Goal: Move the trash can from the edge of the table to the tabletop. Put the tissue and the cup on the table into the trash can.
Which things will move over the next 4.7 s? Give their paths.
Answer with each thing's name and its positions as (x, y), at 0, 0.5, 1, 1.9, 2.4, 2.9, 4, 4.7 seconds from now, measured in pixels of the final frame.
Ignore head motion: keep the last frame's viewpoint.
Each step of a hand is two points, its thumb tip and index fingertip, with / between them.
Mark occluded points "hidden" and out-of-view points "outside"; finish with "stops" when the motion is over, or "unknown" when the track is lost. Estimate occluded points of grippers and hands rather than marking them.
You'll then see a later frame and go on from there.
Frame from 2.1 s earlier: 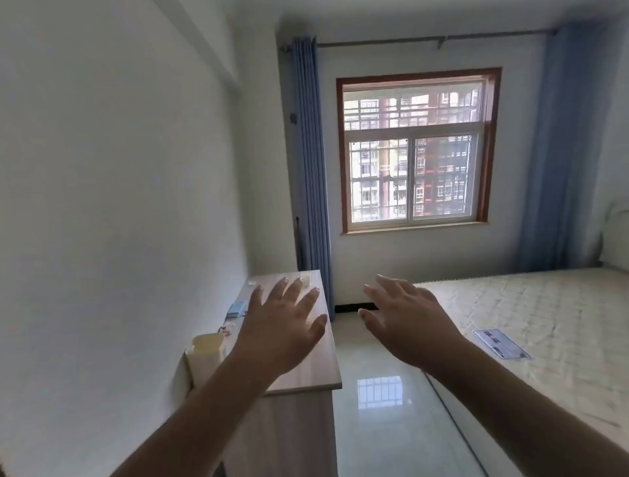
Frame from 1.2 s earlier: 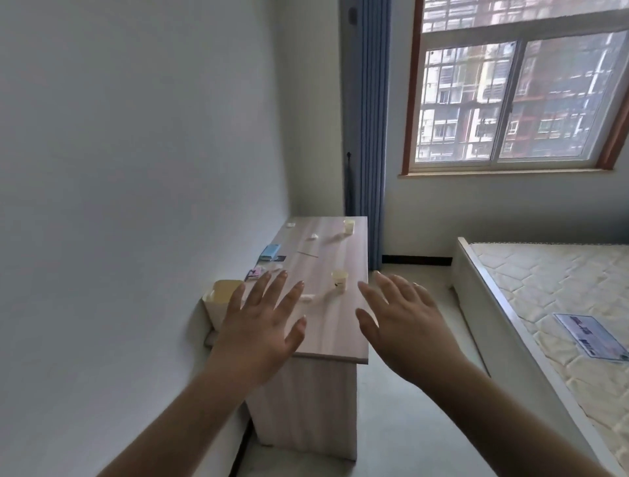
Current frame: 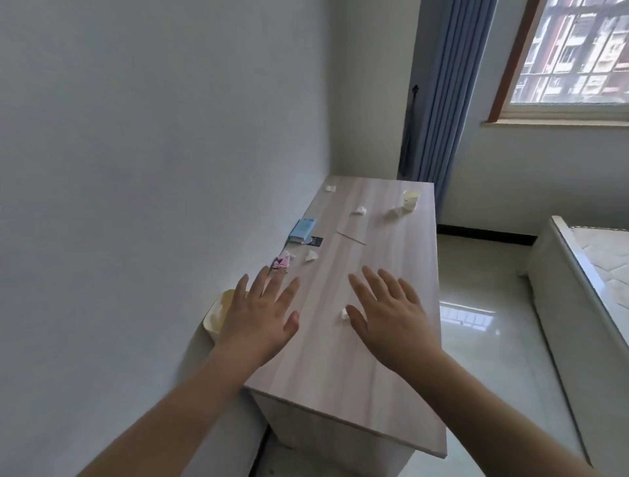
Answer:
cream square trash can: (218, 315) (218, 315) (218, 315) (242, 317) (283, 315) (309, 323) (289, 316) (298, 321)
left hand: (295, 308)/(295, 274) (231, 320)/(228, 306) (225, 356)/(218, 330) (203, 320)/(208, 323) (238, 310)/(252, 309) (290, 311)/(286, 311) (272, 303)/(268, 316) (278, 309)/(275, 317)
right hand: (347, 304)/(353, 271) (267, 296)/(269, 271) (243, 310)/(248, 289) (263, 314)/(265, 308) (305, 313)/(300, 303) (331, 321)/(324, 310) (358, 328)/(352, 325) (341, 308)/(335, 300)

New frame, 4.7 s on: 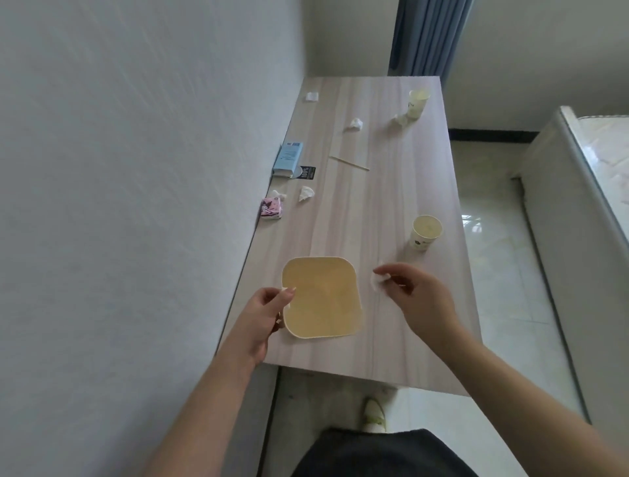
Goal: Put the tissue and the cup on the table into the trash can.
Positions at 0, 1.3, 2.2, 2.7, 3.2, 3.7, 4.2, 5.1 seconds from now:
cream square trash can: (321, 297) outside outside outside outside (542, 222) (472, 254) (444, 260)
left hand: (295, 290)/(290, 296) outside/(604, 397) outside/(608, 291) outside/(609, 249) outside/(614, 200) (534, 220)/(513, 229) (463, 265)/(455, 282) (444, 279)/(441, 287)
right hand: (383, 281)/(375, 272) outside outside outside outside (568, 184)/(548, 158) (479, 212)/(453, 188) (440, 238)/(405, 227)

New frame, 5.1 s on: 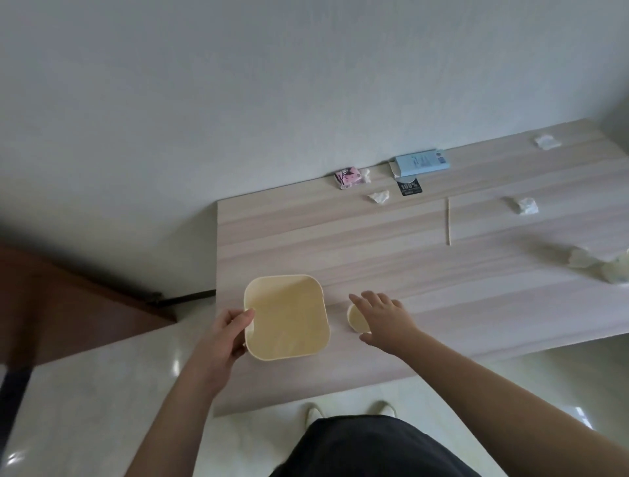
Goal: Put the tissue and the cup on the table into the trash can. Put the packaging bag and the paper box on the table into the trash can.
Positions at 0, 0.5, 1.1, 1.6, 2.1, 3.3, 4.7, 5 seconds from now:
cream square trash can: (286, 317) (292, 315) (287, 305) (278, 307) (269, 310) (423, 321) (361, 214) (355, 203)
paper cup: (356, 317) (355, 289) (291, 320) (269, 320) (268, 330) (424, 339) (370, 225) (362, 211)
left hand: (253, 313)/(253, 317) (259, 310)/(256, 315) (266, 303)/(258, 308) (247, 306)/(245, 307) (240, 306)/(239, 307) (387, 307)/(380, 314) (333, 214)/(332, 221) (328, 206)/(327, 210)
right hand: (359, 336)/(352, 291) (348, 309)/(352, 262) (279, 345)/(283, 289) (253, 344)/(264, 293) (268, 321)/(275, 313) (501, 346)/(513, 300) (415, 202)/(408, 176) (396, 194)/(384, 174)

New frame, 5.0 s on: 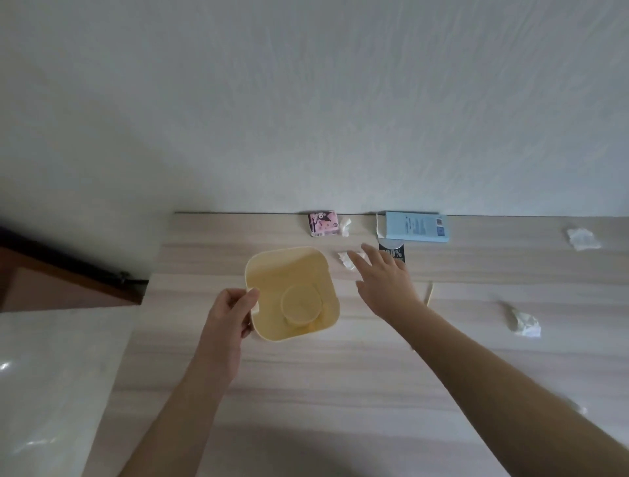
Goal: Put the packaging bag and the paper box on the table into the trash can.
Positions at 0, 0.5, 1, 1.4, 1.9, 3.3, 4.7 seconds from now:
cream square trash can: (292, 294) (285, 282) (278, 277) (270, 285) (295, 308) (327, 413) (393, 386)
paper cup: (301, 304) (292, 290) (286, 284) (276, 294) (300, 318) (325, 435) (401, 401)
crumpled white tissue: (348, 260) (346, 262) (347, 254) (347, 249) (350, 297) hidden hidden
small white tissue scrap: (345, 227) (345, 227) (344, 226) (347, 249) (351, 297) hidden hidden
thin wooden stick: (428, 298) (428, 298) (428, 298) (428, 298) (428, 298) (428, 298) (429, 314)
left hand: (254, 292)/(251, 299) (252, 280)/(248, 287) (245, 275)/(243, 282) (236, 285)/(233, 293) (262, 303)/(255, 310) (287, 397)/(284, 386) (351, 375)/(346, 381)
right hand: (359, 279)/(352, 248) (352, 273)/(344, 256) (350, 233)/(346, 212) (355, 246)/(353, 246) (348, 305)/(341, 294) (430, 456)/(427, 433) (424, 337)/(433, 330)

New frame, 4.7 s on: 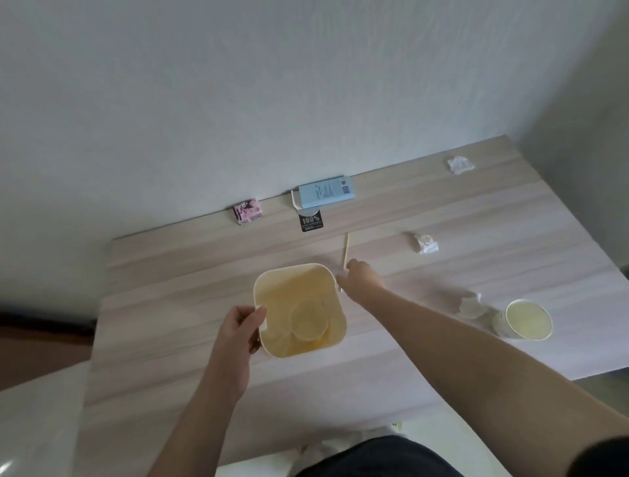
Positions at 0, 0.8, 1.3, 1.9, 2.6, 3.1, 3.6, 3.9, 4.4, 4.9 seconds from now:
cream square trash can: (300, 310) (301, 299) (318, 281) (347, 282) (378, 281) (380, 281) (361, 271) (348, 279) (351, 282) (350, 306)
paper cup: (309, 320) (310, 309) (324, 289) (359, 293) (387, 290) (390, 289) (373, 279) (360, 286) (359, 290) (350, 316)
thin wooden stick: (345, 258) (365, 246) (345, 293) hidden hidden hidden hidden hidden hidden hidden
crumpled white tissue: (426, 244) (426, 244) (426, 244) (426, 244) (426, 244) (426, 244) (426, 244) (418, 245) (412, 250) (333, 295)
left hand: (262, 311)/(259, 316) (265, 299)/(264, 306) (284, 278)/(277, 282) (317, 281)/(310, 284) (348, 276)/(338, 278) (348, 277)/(340, 280) (326, 274)/(321, 278) (313, 283)/(307, 287) (316, 285)/(310, 289) (321, 296)/(314, 301)
right hand: (340, 276)/(351, 269) (385, 270)/(388, 272) (378, 285)/(376, 286) (379, 278)/(385, 278) (462, 305)/(457, 283) (463, 301)/(452, 284) (428, 241)/(425, 242) (419, 250)/(415, 252) (409, 242)/(414, 241) (341, 290)/(336, 287)

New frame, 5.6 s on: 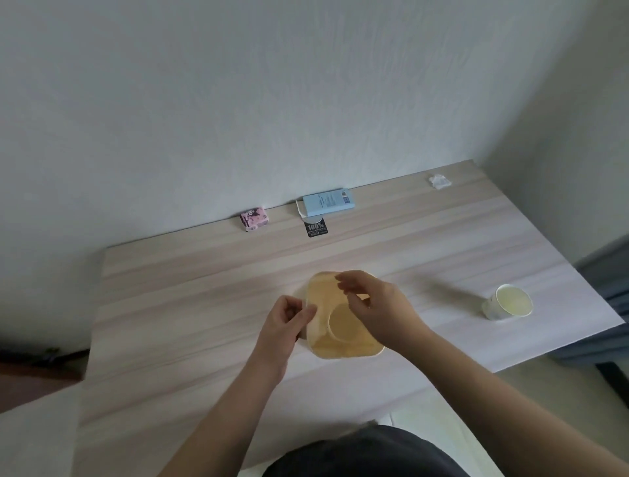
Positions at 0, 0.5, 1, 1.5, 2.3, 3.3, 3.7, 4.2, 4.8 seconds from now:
cream square trash can: (341, 316) (375, 311) (428, 285) (431, 282) (417, 281) (315, 287) (252, 270) (226, 257) (228, 260)
paper cup: (344, 323) (377, 321) (432, 296) (432, 291) hidden hidden hidden hidden hidden
paper cup: (508, 303) (508, 303) (508, 303) (508, 239) (424, 288) (319, 292) (256, 273) (230, 255) (231, 259)
pink packaging bag: (255, 218) (255, 218) (255, 218) (255, 218) (255, 218) (255, 218) (255, 218) (252, 219) (260, 231)
left hand: (315, 307)/(305, 313) (346, 301)/(336, 306) (403, 276)/(387, 281) (407, 273)/(390, 281) (401, 277)/(384, 285) (287, 287)/(277, 293) (221, 273)/(218, 280) (196, 266)/(196, 275) (198, 268)/(198, 278)
right hand: (353, 293)/(337, 278) (470, 289)/(465, 276) (492, 305)/(496, 274) (499, 244)/(516, 219) (414, 300)/(405, 265) (342, 246)/(337, 220) (284, 228)/(282, 210) (258, 226)/(250, 209) (262, 237)/(262, 222)

